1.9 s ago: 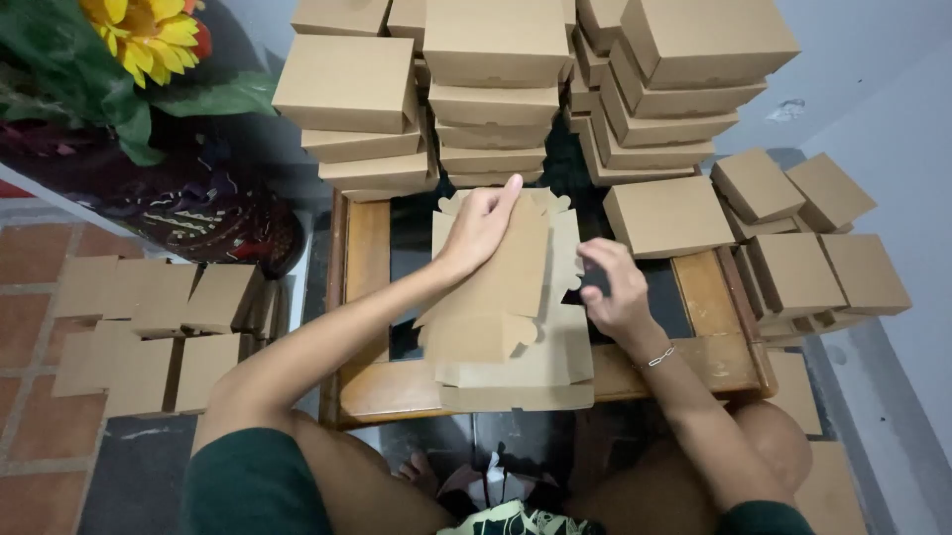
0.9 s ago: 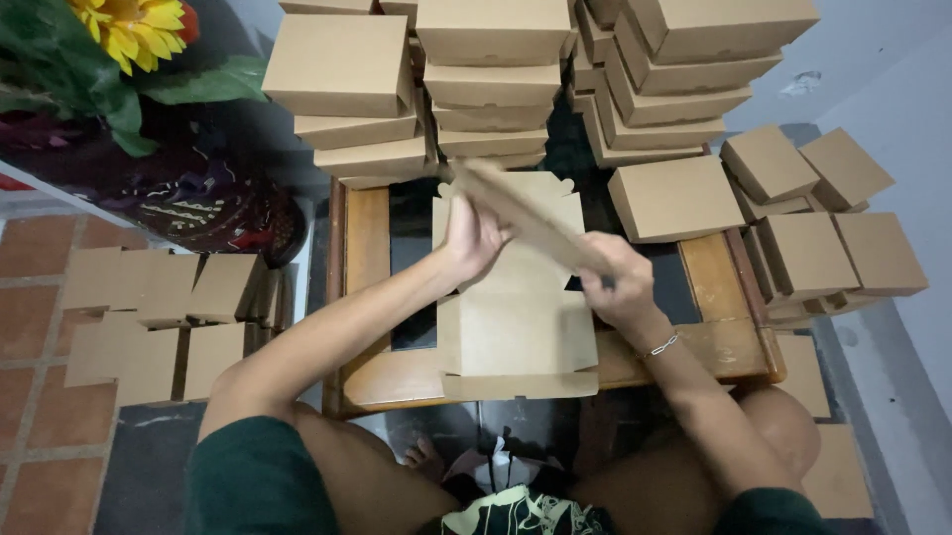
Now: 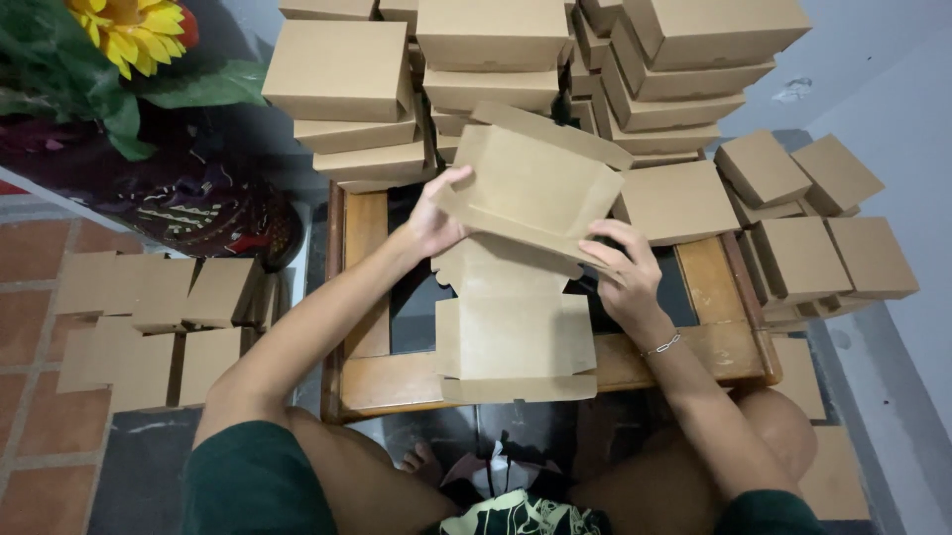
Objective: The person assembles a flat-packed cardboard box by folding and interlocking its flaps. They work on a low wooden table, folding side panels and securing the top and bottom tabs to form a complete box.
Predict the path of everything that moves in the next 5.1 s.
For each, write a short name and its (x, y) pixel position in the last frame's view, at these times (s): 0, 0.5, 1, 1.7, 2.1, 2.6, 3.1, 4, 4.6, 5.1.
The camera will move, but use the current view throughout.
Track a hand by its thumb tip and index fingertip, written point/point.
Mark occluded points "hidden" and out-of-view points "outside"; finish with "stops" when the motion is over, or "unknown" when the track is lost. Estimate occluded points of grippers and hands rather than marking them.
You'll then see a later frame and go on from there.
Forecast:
flat brown cardboard box blank: (533, 201) (516, 241) (519, 275) (513, 281) (515, 283) (511, 282) (511, 281) (507, 289) stops
left hand: (472, 160)/(496, 165) (475, 177)/(468, 172) (498, 186)/(486, 181) (477, 204)/(474, 197) (469, 202)/(475, 189) (464, 201)/(477, 188) (448, 199)/(461, 198) (466, 207)/(470, 206) (502, 222)/(497, 207) (553, 275)/(549, 221)
right hand: (586, 251)/(578, 243) (601, 304)/(582, 256) (570, 246)/(569, 249) (547, 275)/(545, 253) (546, 262)/(543, 243) (531, 205)/(533, 179) (541, 198)/(540, 178) (554, 207)/(546, 205) (540, 218)/(542, 214) (557, 210)/(539, 205)

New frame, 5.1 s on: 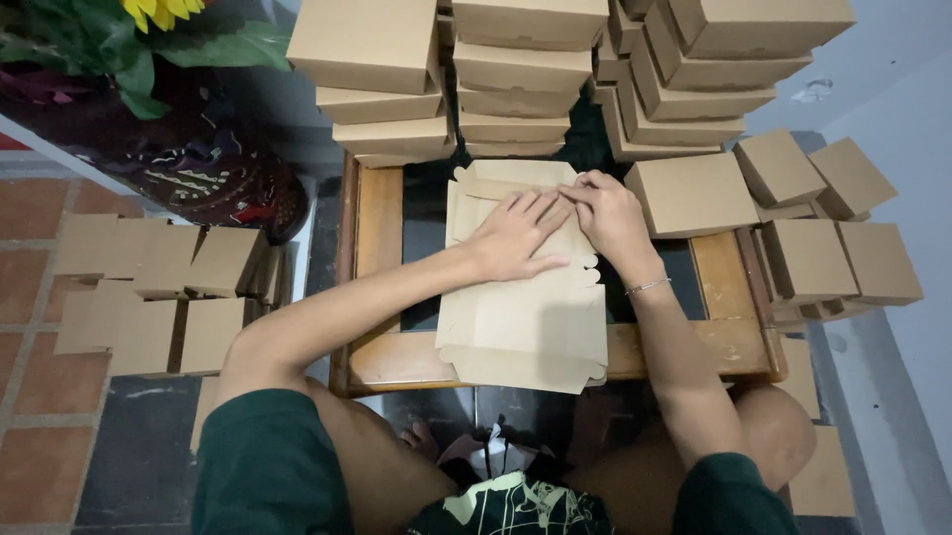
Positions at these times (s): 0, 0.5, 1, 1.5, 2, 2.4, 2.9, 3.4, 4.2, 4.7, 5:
left hand: (570, 265)/(569, 209) (564, 279)/(576, 221) (559, 283)/(568, 229) (559, 286)/(554, 246) (572, 285)/(562, 244) (567, 288)/(564, 237) (566, 285)/(580, 220) (566, 288)/(570, 233) (569, 282)/(568, 233) (561, 278)/(570, 223) (555, 278)/(563, 226)
right hand: (576, 199)/(558, 193) (580, 193)/(553, 195) (562, 190)/(530, 197) (513, 190)/(488, 192) (515, 190)/(495, 191) (559, 201)/(530, 198) (599, 202)/(572, 202) (553, 200)/(530, 195) (540, 202)/(524, 196) (579, 218)/(570, 207) (572, 253)/(575, 229)

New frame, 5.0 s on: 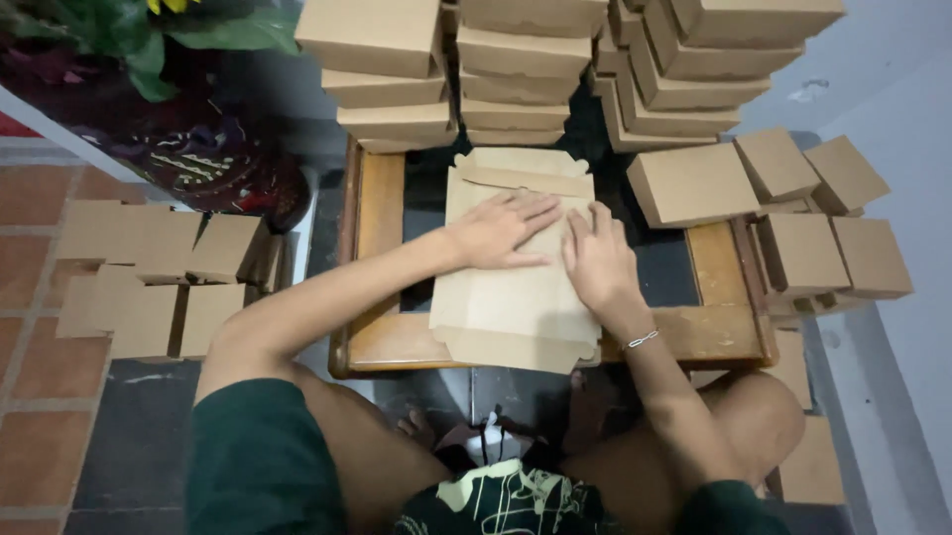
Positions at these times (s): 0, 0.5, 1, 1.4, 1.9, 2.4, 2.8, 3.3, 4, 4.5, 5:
flat brown cardboard box blank: (513, 265) (481, 265) (463, 262) (462, 257) (455, 231) (540, 204) (582, 263) stops
left hand: (552, 264)/(560, 214) (526, 212)/(536, 186) (490, 172)/(489, 165) (482, 168)/(476, 166) (467, 121)/(471, 131) (453, 69)/(456, 91) (470, 199)/(468, 173) (459, 295)/(477, 259) (451, 293)/(468, 278) (456, 277)/(466, 271) (459, 269)/(460, 262)
right hand: (568, 240)/(572, 217) (539, 261)/(545, 222) (543, 287)/(558, 276) (543, 315)/(549, 272) (543, 324)/(559, 311) (690, 230)/(699, 225) (690, 186)/(736, 129) (489, 303)/(486, 270) (485, 312)/(470, 298) (486, 310)/(463, 295) (488, 307)/(463, 293)

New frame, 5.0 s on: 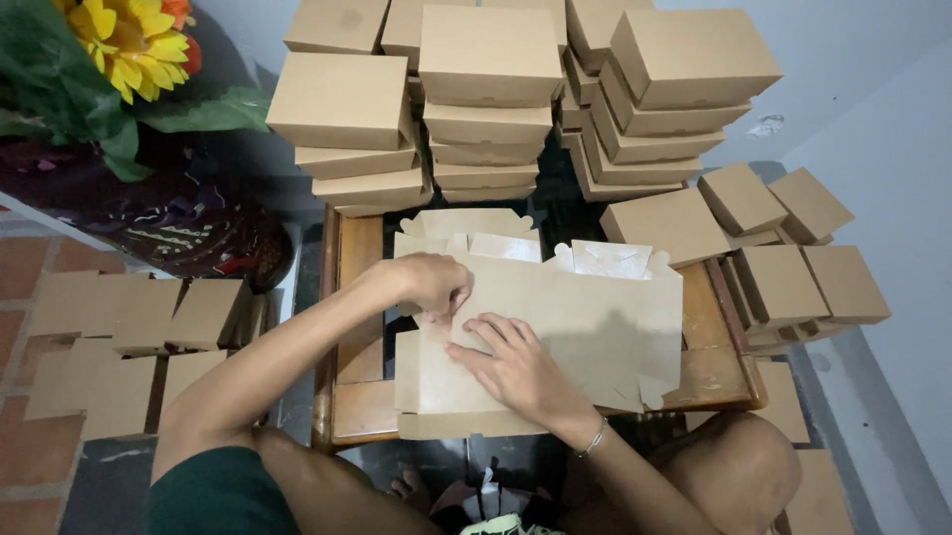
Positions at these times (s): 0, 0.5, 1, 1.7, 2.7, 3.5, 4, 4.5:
flat brown cardboard box blank: (562, 318) (563, 318) (566, 320) (561, 320) (529, 311) stops
left hand: (442, 327)/(443, 319) (437, 323)/(447, 315) (437, 321)/(447, 316) (450, 321)/(451, 323) (428, 339)/(426, 339) (427, 352)/(439, 346) (430, 335)/(440, 334) (433, 336)/(441, 330)
right hand: (472, 366)/(446, 353) (447, 364)/(430, 347) (448, 369)/(435, 348) (486, 396)/(483, 364) (482, 371)/(482, 369) (475, 361)/(472, 361) (483, 362)/(476, 354) (491, 368)/(469, 356)

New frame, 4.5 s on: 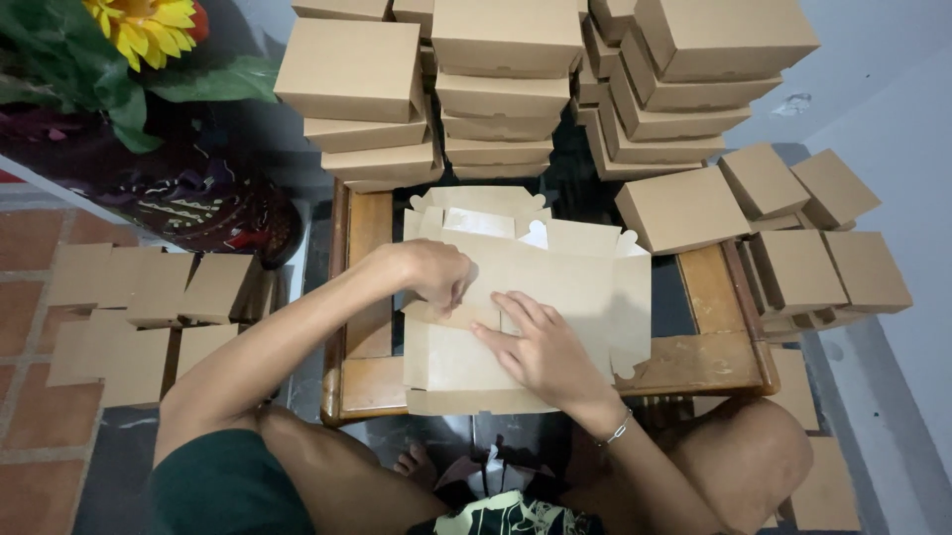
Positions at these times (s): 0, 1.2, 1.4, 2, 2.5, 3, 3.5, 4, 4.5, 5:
flat brown cardboard box blank: (533, 290) (529, 290) (528, 292) (530, 292) (532, 291) (532, 292) (533, 294) (510, 287) stops
left hand: (442, 313)/(450, 307) (446, 315)/(435, 297) (447, 312)/(436, 296) (445, 309)/(440, 297) (445, 309)/(452, 289) (468, 307)/(467, 300) (487, 338)/(490, 316) (463, 324)/(466, 317) (466, 352)/(462, 324) (479, 346)/(476, 327)
right hand: (500, 347)/(478, 334) (471, 366)/(465, 332) (461, 363)/(449, 330) (440, 362)/(435, 325) (463, 356)/(453, 328) (501, 378)/(493, 341) (515, 382)/(504, 331) (510, 379)/(502, 323) (494, 363)/(493, 327) (489, 355)/(486, 340)

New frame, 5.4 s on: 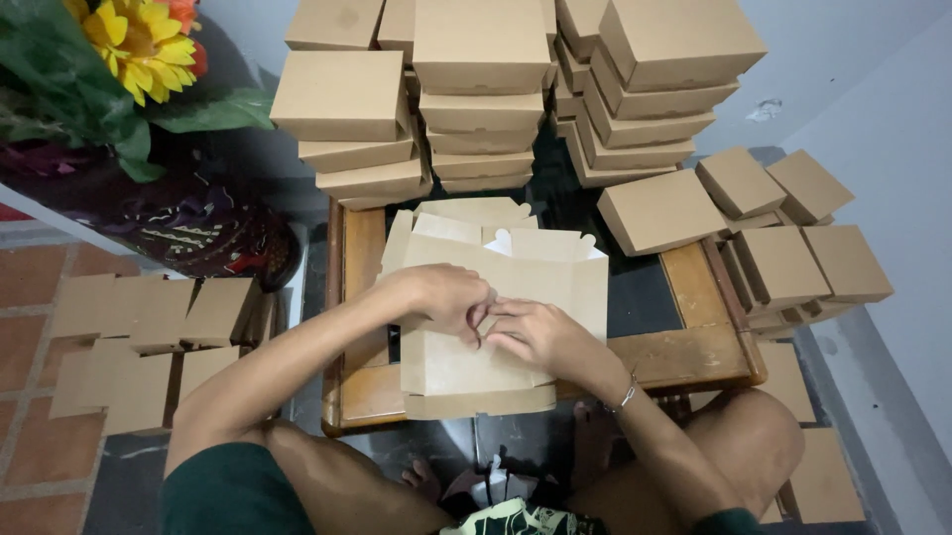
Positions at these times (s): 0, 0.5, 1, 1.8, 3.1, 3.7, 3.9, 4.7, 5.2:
left hand: (473, 349)/(469, 332) (473, 335)/(472, 329) (474, 324)/(472, 316) (475, 322)/(459, 313) (480, 323)/(459, 314) (478, 323)/(462, 312) (481, 321)/(461, 313) (505, 346)/(486, 313) (496, 342)/(490, 330)
right hand: (484, 341)/(486, 344) (493, 327)/(504, 336) (502, 330)/(515, 324) (499, 328)/(507, 319) (469, 345)/(498, 311) (480, 349)/(514, 312) (502, 344)/(535, 306) (529, 375)/(533, 319) (538, 380)/(534, 326)

